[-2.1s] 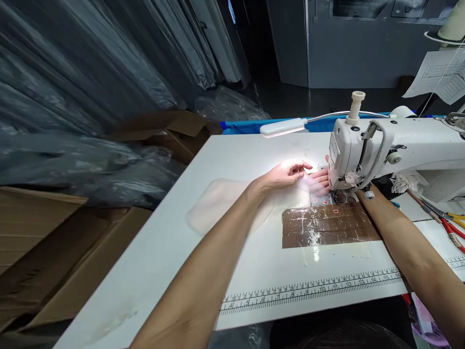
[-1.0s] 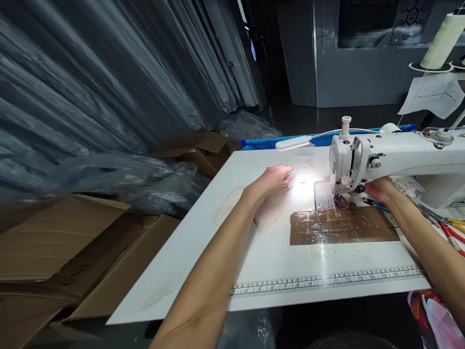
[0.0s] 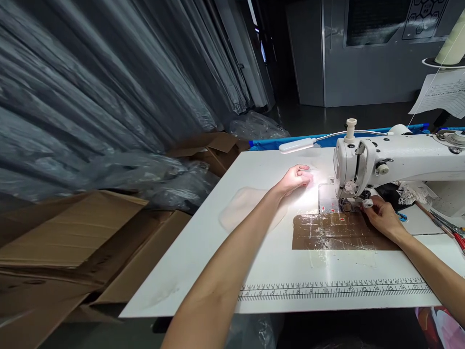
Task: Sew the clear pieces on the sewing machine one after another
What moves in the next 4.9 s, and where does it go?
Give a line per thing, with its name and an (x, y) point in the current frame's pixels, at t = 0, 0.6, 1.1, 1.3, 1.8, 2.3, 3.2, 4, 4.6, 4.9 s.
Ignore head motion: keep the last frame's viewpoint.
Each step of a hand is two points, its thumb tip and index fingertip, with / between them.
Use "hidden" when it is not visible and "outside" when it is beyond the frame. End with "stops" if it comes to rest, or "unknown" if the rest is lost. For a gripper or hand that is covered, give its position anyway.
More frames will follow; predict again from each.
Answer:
sheer clear fabric piece: hidden (249, 214) (246, 213) (258, 214) (326, 254) (321, 237) (345, 226) (358, 229) (353, 223) (352, 223)
left hand: (314, 180)/(309, 170) (252, 194)/(251, 194) (243, 195)/(248, 195) (261, 204)/(264, 208) (353, 275)/(345, 256) (285, 211)/(282, 217) (325, 218)/(330, 212) (338, 246)/(343, 234) (363, 263)/(371, 246) (366, 274)/(374, 258)
right hand: (361, 202)/(362, 210) (360, 208)/(361, 215) (362, 207)/(360, 213) (354, 229)/(351, 231) (331, 248)/(327, 246) (347, 249)/(341, 238) (361, 222)/(357, 218) (363, 220)/(363, 217) (347, 211)/(351, 214) (347, 210)/(354, 214)

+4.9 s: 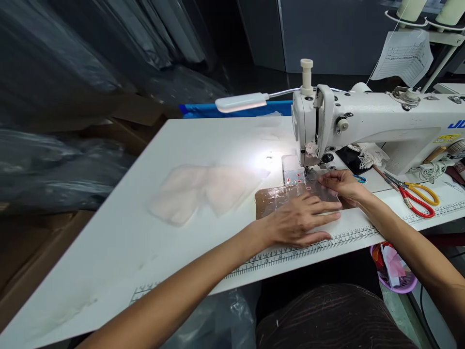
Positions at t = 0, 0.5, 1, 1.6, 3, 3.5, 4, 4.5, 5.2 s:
sheer clear fabric piece: (316, 190) (286, 203) (293, 196) (293, 199) (292, 198) (298, 194) (301, 191) stops
left hand: (329, 232)/(337, 217) (286, 187)/(284, 186) (282, 198)/(279, 175) (283, 188)/(274, 175) (281, 189)/(276, 178) (297, 188)/(299, 189) (301, 186)/(304, 181) (302, 189)/(305, 177) (304, 190)/(305, 177)
right hand: (311, 178)/(318, 182) (281, 184)/(283, 193) (306, 199)/(296, 193) (311, 194)/(299, 191) (316, 201)/(303, 202) (316, 202)/(304, 203) (314, 195)/(304, 192) stops

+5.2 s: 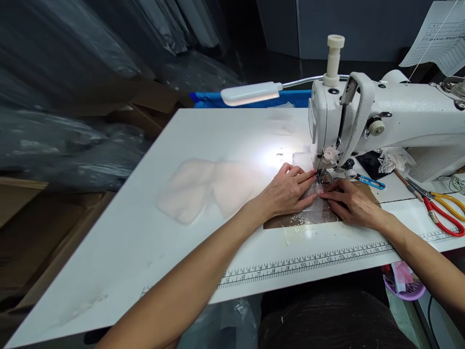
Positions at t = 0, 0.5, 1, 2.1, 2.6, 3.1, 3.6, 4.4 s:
sheer clear fabric piece: (315, 194) (314, 194) (313, 190) (312, 184) (312, 181) (312, 180) (309, 174) (308, 170)
left hand: (316, 194)/(317, 179) (318, 195)/(316, 194) (316, 198)/(316, 192) (315, 189)/(313, 187) (318, 199)/(319, 204) (320, 199)/(317, 204) (313, 205)/(319, 200) (313, 201)/(318, 189)
right hand: (329, 201)/(316, 196) (330, 201)/(317, 197) (329, 201)/(315, 195) (340, 184)/(329, 181) (334, 186)/(325, 186) (328, 193)/(318, 188) stops

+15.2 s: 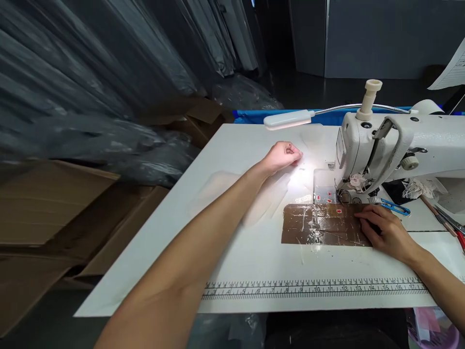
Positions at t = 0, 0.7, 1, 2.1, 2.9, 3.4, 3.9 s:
sheer clear fabric piece: hidden (258, 201) (259, 202) (337, 228) (332, 216) (336, 219) (328, 225)
left hand: (303, 157)/(299, 158) (261, 192)/(259, 186) (276, 205)/(267, 189) (316, 224)/(311, 224) (319, 185)/(320, 186) (324, 188)/(329, 190) (316, 206)/(311, 207)
right hand: (363, 218)/(352, 217) (363, 222)/(353, 218) (364, 222)/(354, 220) (366, 228)/(352, 218) (349, 213)/(351, 217) (360, 220)/(361, 216) (345, 214)/(348, 212)

